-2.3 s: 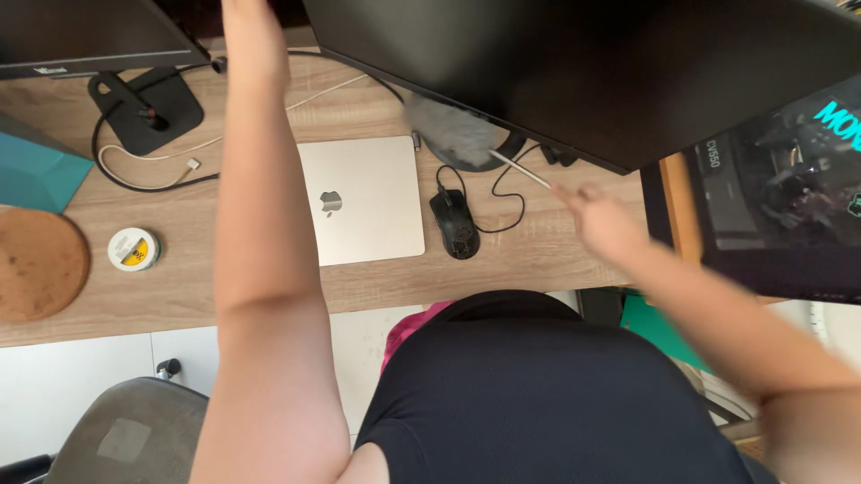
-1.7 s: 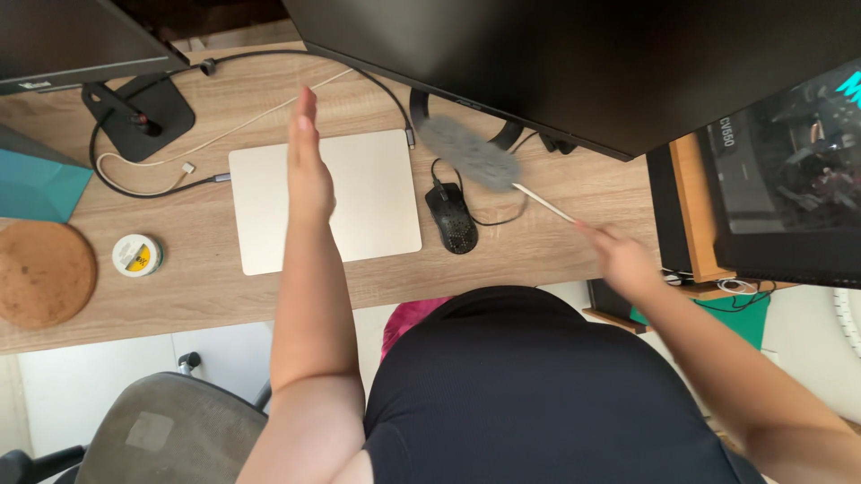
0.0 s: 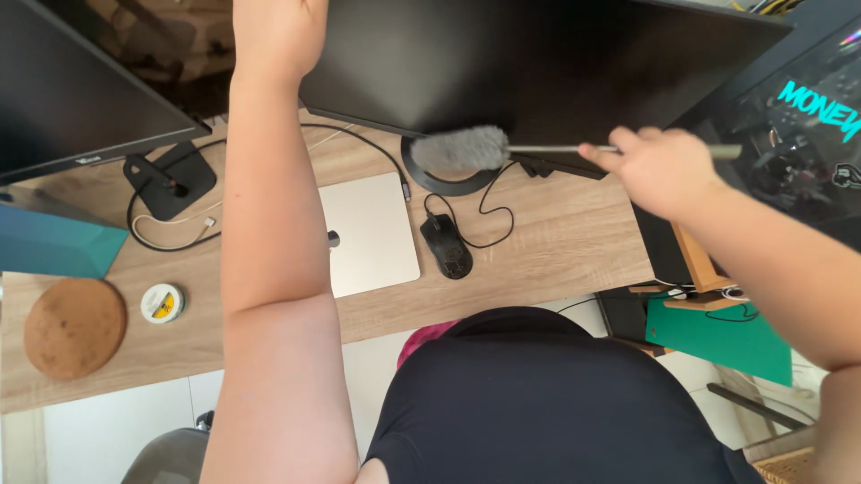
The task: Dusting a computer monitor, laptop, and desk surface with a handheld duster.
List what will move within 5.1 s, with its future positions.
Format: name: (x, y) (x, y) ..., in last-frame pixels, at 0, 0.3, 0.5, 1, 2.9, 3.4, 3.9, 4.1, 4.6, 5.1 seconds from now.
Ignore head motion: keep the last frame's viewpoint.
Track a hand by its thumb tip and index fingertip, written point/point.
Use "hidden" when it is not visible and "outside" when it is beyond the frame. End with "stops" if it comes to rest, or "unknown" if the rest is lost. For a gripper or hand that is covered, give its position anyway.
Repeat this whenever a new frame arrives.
gray fluffy duster with metal handle: (484, 149) (507, 131) (528, 100) (563, 33) (409, 107) (347, 36) outside outside outside outside
large black ASUS monitor with ring base: hidden hidden hidden hidden hidden (482, 52) (461, 85) (438, 94) (457, 72) (498, 41)
right hand: (628, 160)/(581, 139) (691, 155)/(641, 129) (753, 148)/(698, 123) (855, 111)/(801, 85) (509, 115)/(489, 98) unknown

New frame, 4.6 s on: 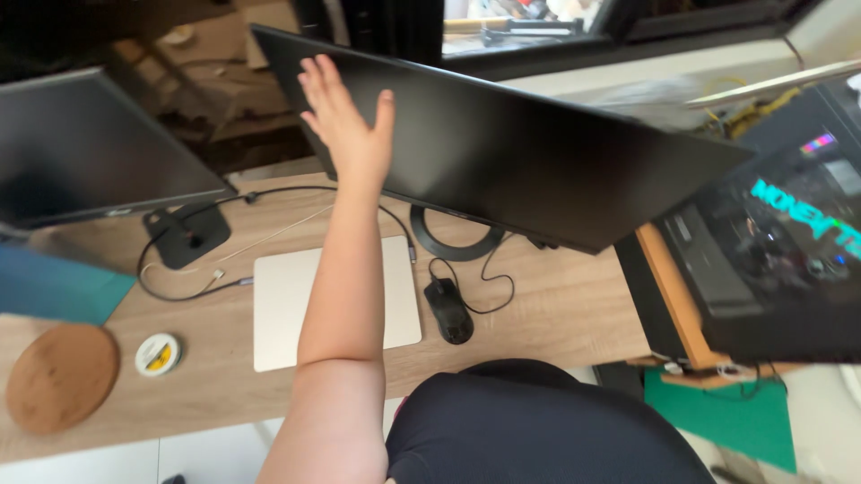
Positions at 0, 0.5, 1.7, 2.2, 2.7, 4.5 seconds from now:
gray fluffy duster with metal handle: (357, 27) (465, 23) (404, 92) (584, 237) (527, 152) (629, 212)
large black ASUS monitor with ring base: (498, 155) (534, 141) (509, 129) (515, 108) (522, 99) (553, 72)
left hand: (391, 95)/(324, 55) (490, 110)/(471, 64) (434, 77)/(399, 66) (453, 61)/(418, 38) (456, 70)/(433, 40) (486, 30)/(456, 13)

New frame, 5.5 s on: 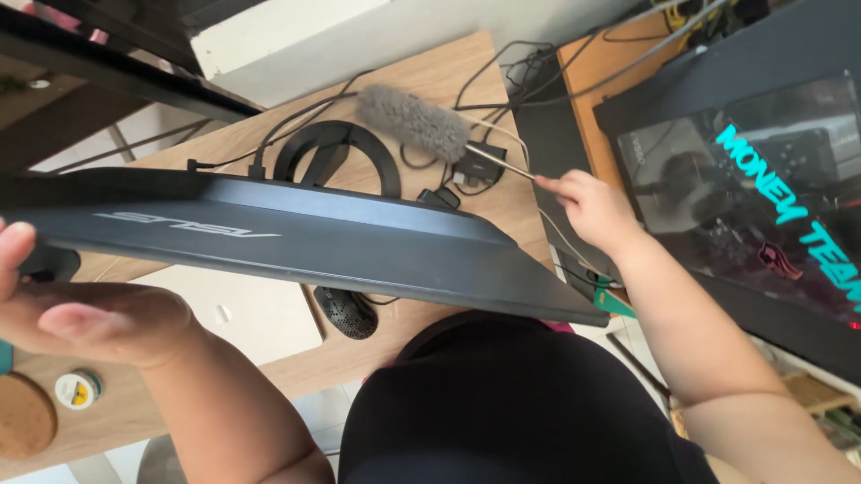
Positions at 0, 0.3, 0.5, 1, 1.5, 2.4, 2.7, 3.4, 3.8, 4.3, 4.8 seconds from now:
gray fluffy duster with metal handle: (430, 132) (430, 133) (486, 127) (442, 104) (393, 142) (386, 124) (339, 127) (426, 179) (412, 131) (427, 141) (416, 104)
large black ASUS monitor with ring base: (289, 242) (285, 247) (291, 251) (283, 253) (285, 260) (280, 261) (276, 257) (275, 256) (279, 258) (283, 257) (285, 254)
left hand: (44, 326)/(23, 238) (51, 330)/(39, 244) (61, 325)/(47, 251) (59, 320)/(44, 250) (64, 330)/(46, 257) (47, 343)/(27, 262) (61, 327)/(46, 248) (47, 349)/(20, 262) (55, 347)/(29, 257) (71, 342)/(48, 261) (80, 338)/(56, 258)
right hand: (562, 202)/(535, 184) (572, 178)/(540, 168) (632, 205)/(606, 184) (647, 165)/(609, 144) (589, 124)/(543, 121) (548, 124)/(509, 121) (487, 82)/(453, 91) (598, 132)/(541, 146) (596, 101)/(544, 107) (609, 116)/(557, 117) (615, 87)/(562, 89)

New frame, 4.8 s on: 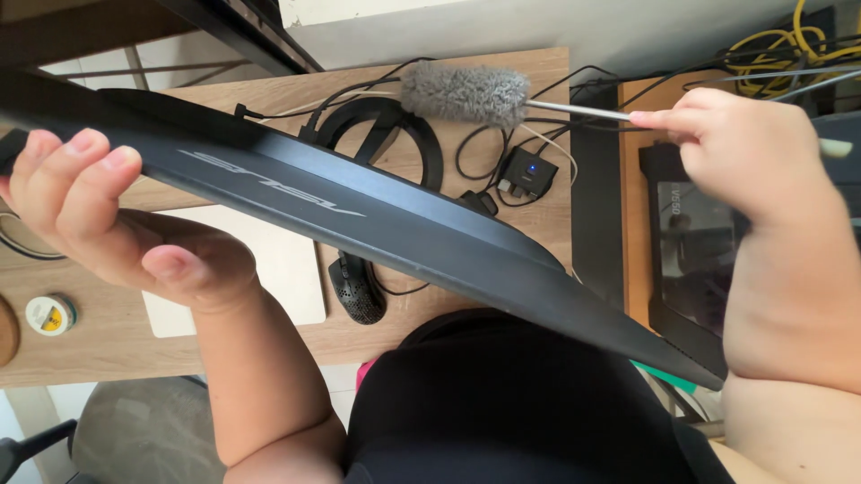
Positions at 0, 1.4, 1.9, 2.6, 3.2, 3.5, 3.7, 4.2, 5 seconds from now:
gray fluffy duster with metal handle: (487, 100) hidden (396, 73) (474, 100) (481, 151) (609, 151) (761, 251) (519, 334) (361, 228)
large black ASUS monitor with ring base: (363, 218) (362, 225) (364, 227) (358, 216) (361, 272) (377, 328) (434, 325) (394, 321) (348, 316)
left hand: (153, 255)/(134, 162) (149, 271)/(129, 169) (150, 274)/(125, 164) (139, 255)/(121, 141) (127, 270)/(104, 140) (121, 269)/(87, 147) (150, 220)/(68, 117) unknown

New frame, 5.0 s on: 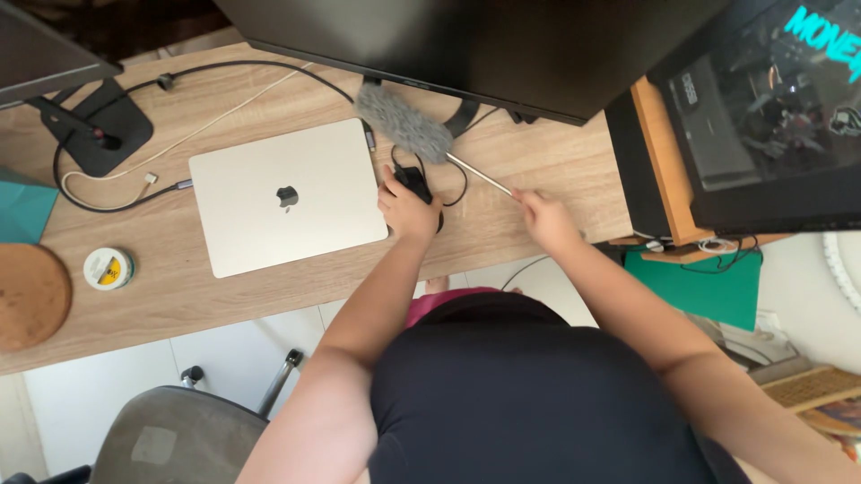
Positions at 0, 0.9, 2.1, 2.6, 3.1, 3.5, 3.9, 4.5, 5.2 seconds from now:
gray fluffy duster with metal handle: (420, 134) (422, 130) (480, 131) (451, 163) (421, 164) (399, 170) (454, 163) (418, 157) (450, 142)
black wired mouse: (416, 190) (409, 244) (403, 194) (400, 184) (400, 191) (400, 200) (395, 179) (392, 187) (370, 164)
left hand: (442, 199)/(381, 170) (414, 273)/(386, 208) (416, 225)/(386, 163) (421, 211)/(386, 169) (420, 212)/(385, 169) (421, 212)/(400, 177) (417, 204)/(381, 168) (417, 206)/(382, 167) (395, 175)/(374, 155)
right hand: (523, 205)/(513, 192) (528, 199)/(518, 185) (576, 241)/(575, 227) (576, 249)/(573, 234) (556, 243)/(548, 231) (543, 245)/(535, 234) (567, 259)/(564, 246) (548, 237)/(542, 223) (560, 250)/(557, 236)

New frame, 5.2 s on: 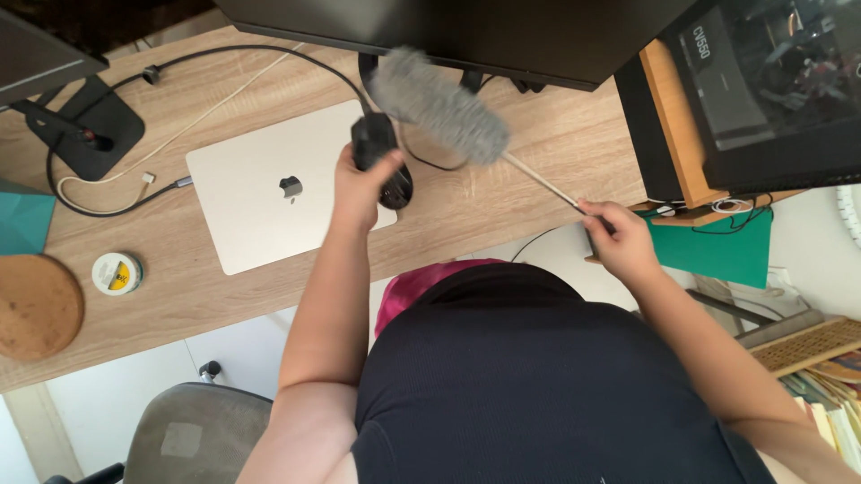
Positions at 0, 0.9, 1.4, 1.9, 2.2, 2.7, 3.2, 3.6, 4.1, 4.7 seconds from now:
gray fluffy duster with metal handle: (457, 118) (518, 112) (570, 135) (539, 134) (499, 145) (472, 170) (475, 145) (461, 153) (455, 169) (453, 165)
black wired mouse: (377, 148) (338, 61) (412, 88) hidden hidden hidden hidden hidden hidden hidden
left hand: (404, 158)/(380, 139) (355, 103)/(327, 24) (396, 120)/(409, 62) (434, 122)/(427, 78) (420, 123)/(409, 93) (408, 118)/(411, 93) (408, 87)/(420, 84) (408, 85)/(421, 81) (408, 81)/(422, 82) (414, 73)/(423, 68)
right hand: (580, 221)/(576, 207) (615, 231)/(615, 214) (638, 267)/(641, 253) (609, 257)/(609, 240) (581, 247)/(580, 234) (578, 252)/(576, 246) (569, 245)/(565, 236) (566, 240)/(560, 231) (570, 242)/(565, 238) (564, 251)/(556, 246)

